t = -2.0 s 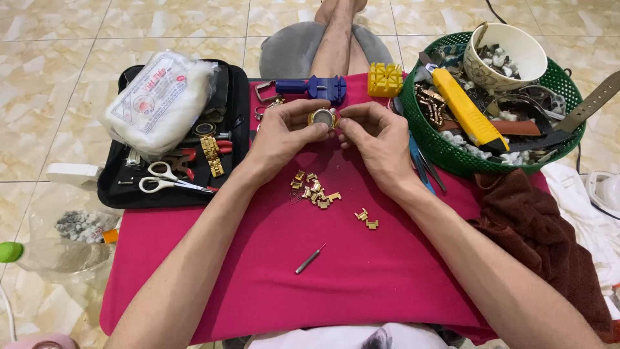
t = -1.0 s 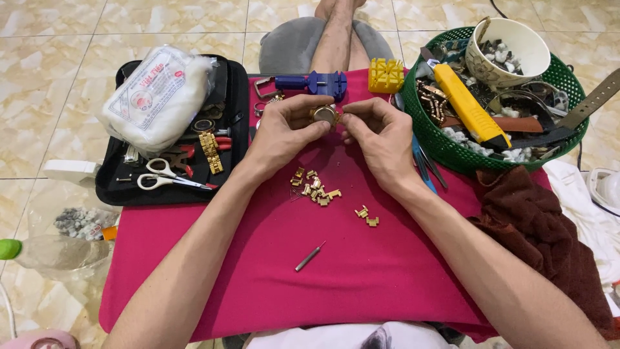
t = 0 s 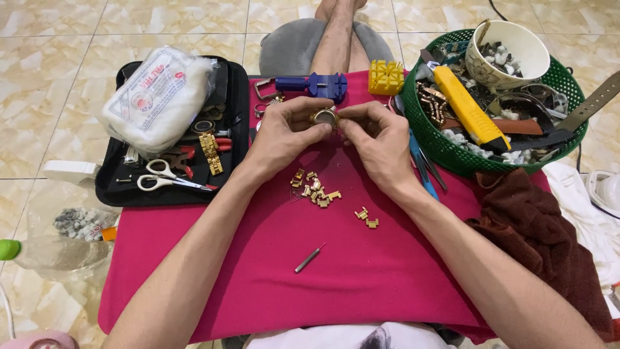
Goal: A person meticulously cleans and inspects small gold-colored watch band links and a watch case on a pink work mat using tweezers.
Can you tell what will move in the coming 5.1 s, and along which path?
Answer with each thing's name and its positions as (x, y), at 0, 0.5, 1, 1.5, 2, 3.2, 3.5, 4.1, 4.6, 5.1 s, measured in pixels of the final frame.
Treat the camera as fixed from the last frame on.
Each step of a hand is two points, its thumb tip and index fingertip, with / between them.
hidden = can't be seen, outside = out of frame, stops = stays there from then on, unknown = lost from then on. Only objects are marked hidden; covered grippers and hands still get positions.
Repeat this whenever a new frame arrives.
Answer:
gold watch case: (324, 118) (324, 119) (321, 121) (318, 121) (310, 122) (309, 120) stops
left hand: (332, 129)/(334, 100) (332, 129)/(333, 100) (336, 132)/(336, 105) (334, 132)/(336, 108) (321, 126)/(328, 105) (321, 126)/(326, 110) (319, 123)/(323, 108) stops
right hand: (343, 122)/(339, 113) (345, 122)/(355, 109) (343, 125)/(356, 116) (342, 126)/(345, 117) (350, 125)/(351, 120) (354, 128)/(349, 114) (364, 120)/(352, 105) (323, 158)/(323, 159) (353, 135)/(353, 130) (384, 148)/(375, 126)

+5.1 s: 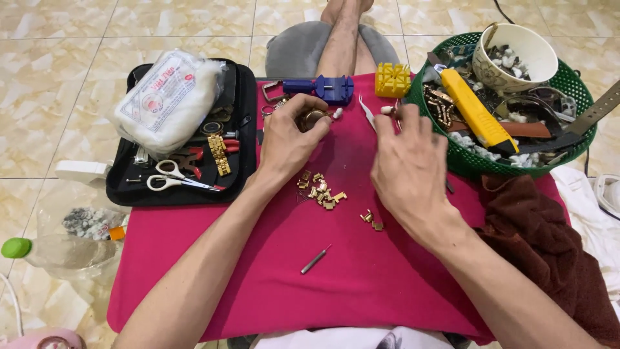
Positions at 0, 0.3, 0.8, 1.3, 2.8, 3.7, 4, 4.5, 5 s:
blue-handled toothbrush: hidden hidden hidden (399, 117) (387, 134) (391, 142) (386, 133) (382, 118) (380, 119)
right hand: (390, 149)/(382, 127) (401, 180)/(395, 150) (397, 174)/(394, 140) (399, 158)/(383, 134) (393, 144)/(383, 135) (387, 141)/(385, 127) (387, 142)/(384, 134) (386, 141)/(375, 130) (391, 137)/(377, 126)

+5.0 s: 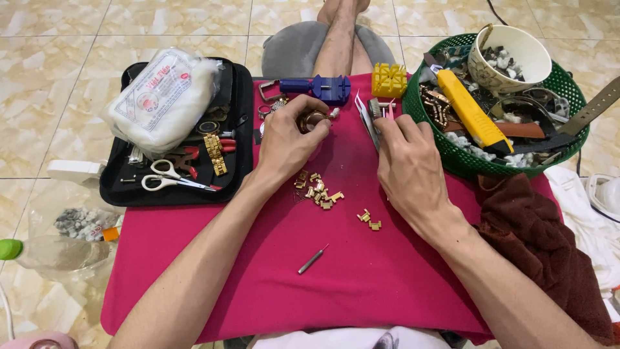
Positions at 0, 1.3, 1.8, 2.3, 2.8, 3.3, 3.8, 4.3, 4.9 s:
blue-handled toothbrush: (378, 118) (390, 116) (400, 108) stops
right hand: (389, 137)/(374, 126) (366, 148)/(355, 141) (382, 137)/(367, 131) (358, 129)/(347, 118) (355, 129)/(342, 107) (364, 134)/(353, 122) (358, 136)/(346, 125) stops

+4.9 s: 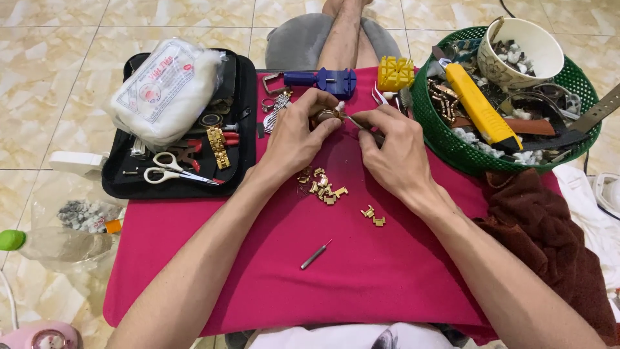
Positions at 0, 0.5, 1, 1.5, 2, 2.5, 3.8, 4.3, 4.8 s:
right hand: (364, 130)/(352, 118) (365, 126)/(350, 119) (365, 126)/(350, 120) (356, 125)/(351, 117) (355, 125)/(351, 120) stops

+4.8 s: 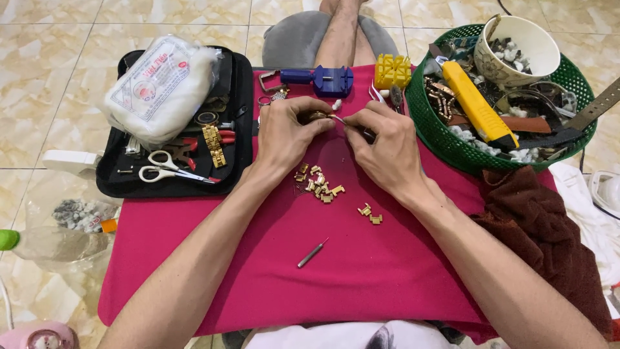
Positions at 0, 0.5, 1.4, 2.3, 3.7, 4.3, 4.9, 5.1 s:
gold watch case: (316, 116) (315, 115) (317, 114) (323, 115) (327, 116) (328, 117) (315, 106) (314, 103)
curved metal tweezers: (362, 131) (363, 131) (366, 128) (361, 127) (364, 121) (364, 121) (365, 119) (354, 138)
left hand: (332, 121)/(334, 106) (333, 122)/(333, 108) (330, 119)/(335, 108) (340, 122)/(339, 107) (340, 123)/(343, 108) (340, 121)/(345, 106) (322, 99)/(323, 94) (317, 91)/(320, 87)
right hand: (347, 124)/(343, 124) (347, 124)/(343, 123) (350, 124)/(346, 120) (346, 129)/(339, 115) (351, 118)/(342, 112) (350, 118)/(344, 113) (352, 124)/(352, 112) (335, 135)/(342, 124)

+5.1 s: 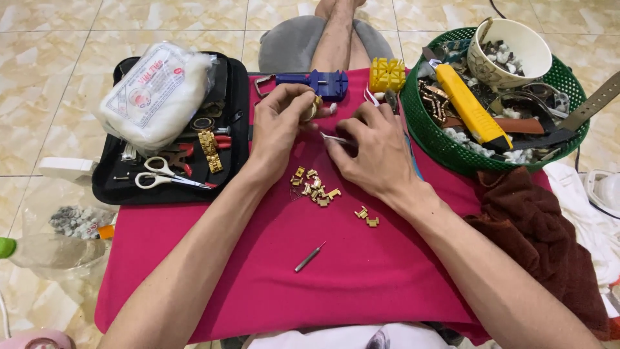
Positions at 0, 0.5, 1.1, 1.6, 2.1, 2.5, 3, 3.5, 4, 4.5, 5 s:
gold watch case: (310, 109) (329, 108) (321, 104) (313, 110) (312, 122) (311, 142) stops
curved metal tweezers: (349, 143) (346, 145) (348, 143) (371, 146) stops
bunch of gold watch band links: (315, 187) (315, 187) (315, 187) (315, 187) (315, 187) (315, 187) (307, 181) (310, 182) (311, 188) (323, 179) (324, 172)
single gold watch band link: (334, 193) (334, 193) (334, 193) (334, 193) (324, 170) (327, 134) (319, 115) stops
left hand: (312, 96)/(316, 92) (329, 101)/(334, 84) (322, 104)/(320, 80) (325, 110)/(323, 95) (322, 116)/(324, 108) (329, 116)/(332, 122) (316, 107)/(321, 105) stops
right hand: (331, 139)/(338, 128) (334, 121)/(341, 120) (332, 147)/(331, 128) (337, 191)/(330, 182) (329, 171)/(326, 162) (338, 137)/(333, 130) (305, 187)/(308, 164) (308, 180)/(307, 163) (313, 172)/(293, 174) (302, 183)/(301, 178) (311, 180)/(306, 175)

